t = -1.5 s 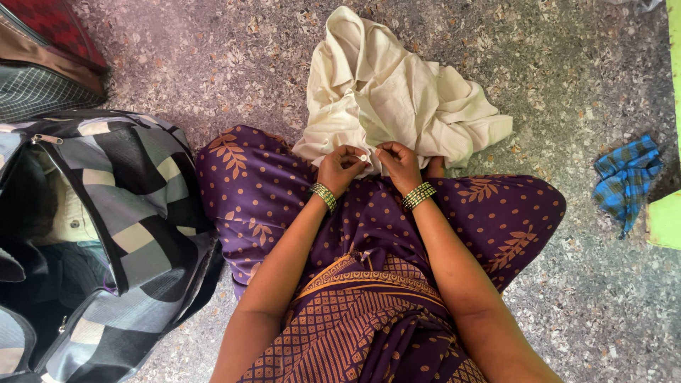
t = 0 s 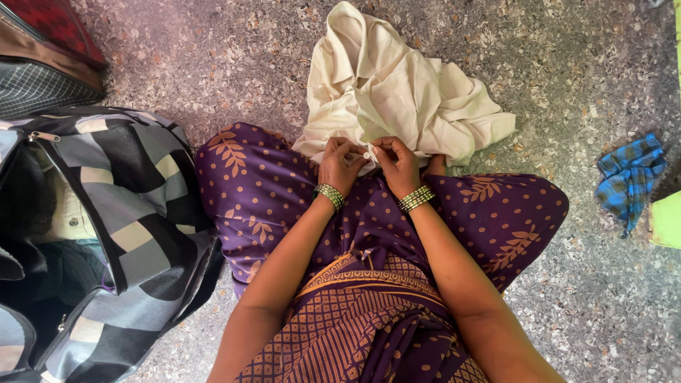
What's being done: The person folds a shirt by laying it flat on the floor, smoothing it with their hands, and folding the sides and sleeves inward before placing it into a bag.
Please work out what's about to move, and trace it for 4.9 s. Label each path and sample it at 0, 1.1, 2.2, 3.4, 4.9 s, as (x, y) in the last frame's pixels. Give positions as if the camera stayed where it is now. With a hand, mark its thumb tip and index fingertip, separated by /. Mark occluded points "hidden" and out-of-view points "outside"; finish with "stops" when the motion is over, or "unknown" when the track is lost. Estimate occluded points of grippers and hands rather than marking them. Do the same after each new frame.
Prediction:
left hand: (365, 161)/(360, 154) (363, 161)/(358, 159) (368, 156)/(365, 152) (362, 139)/(352, 114) (358, 156)/(357, 146)
right hand: (376, 150)/(375, 144) (372, 159)/(374, 143) (382, 150)/(387, 144) (380, 137)/(387, 119) (368, 155)/(368, 151)

